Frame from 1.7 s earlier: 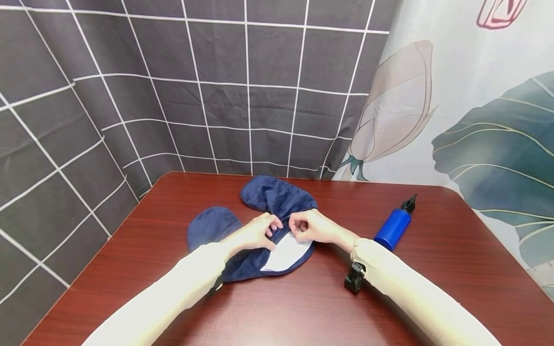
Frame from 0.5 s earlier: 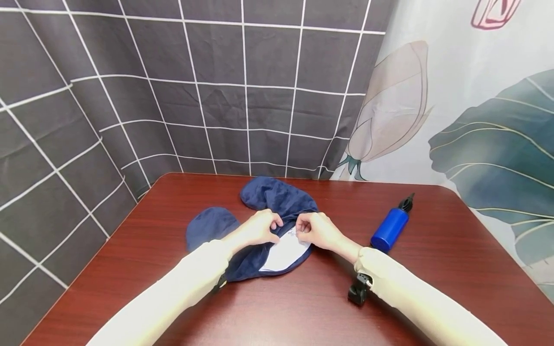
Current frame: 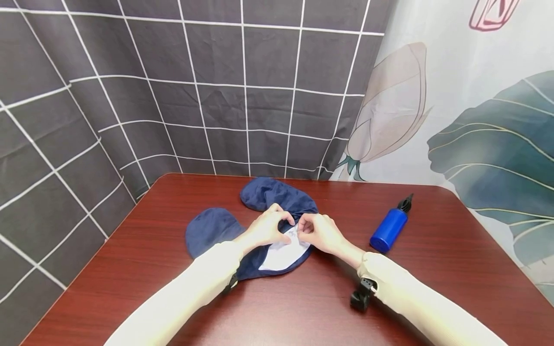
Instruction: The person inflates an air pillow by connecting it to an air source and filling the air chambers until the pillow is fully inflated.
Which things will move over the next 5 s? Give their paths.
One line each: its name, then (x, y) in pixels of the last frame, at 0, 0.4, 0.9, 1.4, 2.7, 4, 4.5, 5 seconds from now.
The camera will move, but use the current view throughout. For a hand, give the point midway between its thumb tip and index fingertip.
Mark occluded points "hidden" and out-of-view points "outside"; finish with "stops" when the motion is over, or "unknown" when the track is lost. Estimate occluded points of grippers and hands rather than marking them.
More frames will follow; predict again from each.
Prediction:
blue hand air pump with black nozzle: (392, 225) (392, 225) (392, 225) (392, 225) (392, 225) (390, 225) (387, 226) (381, 229)
right hand: (304, 234) (304, 234) (304, 234) (303, 233) (359, 185) (398, 209) (391, 212) (382, 214)

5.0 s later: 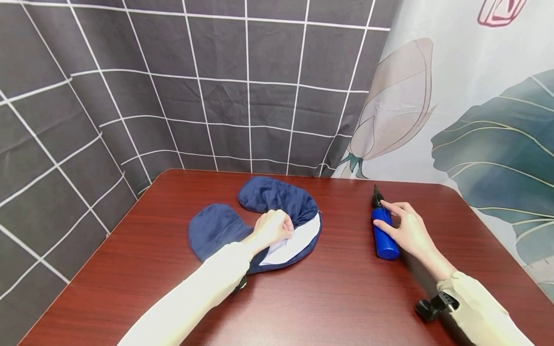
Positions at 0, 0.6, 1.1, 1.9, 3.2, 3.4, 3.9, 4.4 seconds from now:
blue hand air pump with black nozzle: (383, 227) (382, 229) (379, 228) (375, 224) (371, 223) (371, 226) (363, 235) (357, 237)
right hand: (385, 213) (382, 214) (378, 220) (370, 216) (360, 223) (358, 226) (348, 239) (345, 242)

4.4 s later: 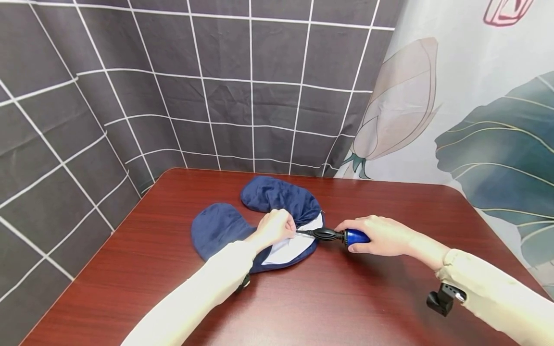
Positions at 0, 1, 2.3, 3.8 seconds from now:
navy U-shaped inflatable neck pillow: (278, 245) (278, 245) (278, 245) (261, 226)
left hand: (296, 235) (297, 235) (297, 234) (318, 225)

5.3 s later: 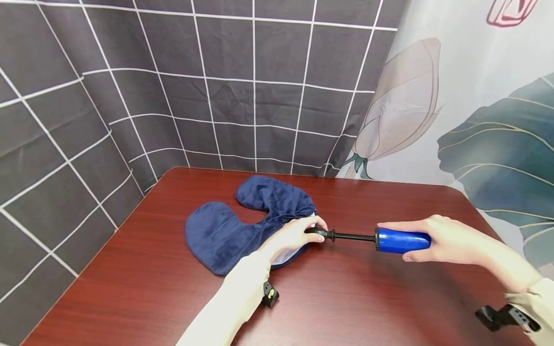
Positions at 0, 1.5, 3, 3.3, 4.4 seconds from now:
blue hand air pump with black nozzle: (393, 240) (366, 232) (357, 230) (377, 230) (345, 230)
right hand: (396, 244) (370, 234) (359, 231) (384, 232) (347, 230)

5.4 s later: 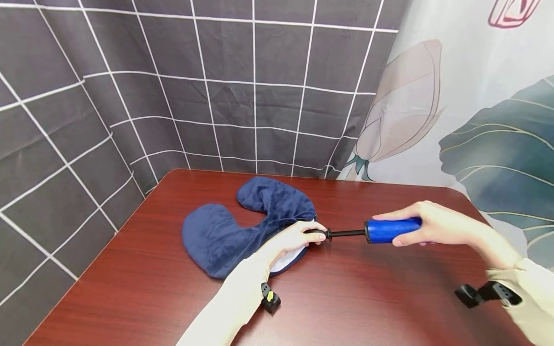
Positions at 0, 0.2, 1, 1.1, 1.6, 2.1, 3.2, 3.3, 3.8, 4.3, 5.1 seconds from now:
blue hand air pump with black nozzle: (383, 232) (361, 229) (374, 233) (384, 234) (385, 234) (348, 233) (398, 237) (397, 235) (364, 233) (348, 235) (400, 240)
right hand: (389, 232) (364, 231) (380, 233) (390, 232) (391, 232) (350, 235) (408, 235) (407, 234) (368, 234) (352, 236) (409, 239)

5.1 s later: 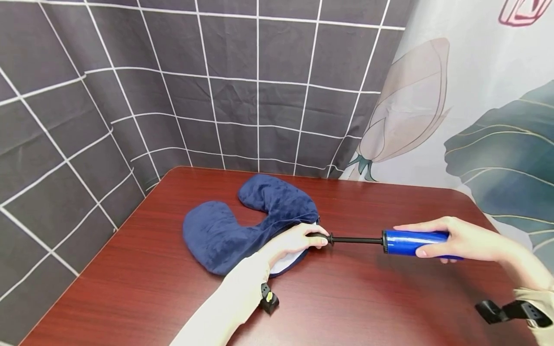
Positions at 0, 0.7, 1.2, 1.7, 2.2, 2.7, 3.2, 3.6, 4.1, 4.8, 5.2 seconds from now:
blue hand air pump with black nozzle: (403, 242) (374, 234) (351, 237) (374, 240) (403, 239) (375, 237) (352, 238) (366, 241) (405, 244) (369, 236) (351, 238)
right hand: (412, 241) (380, 235) (355, 238) (382, 241) (413, 238) (380, 236) (355, 239) (373, 242) (416, 243) (372, 236) (352, 239)

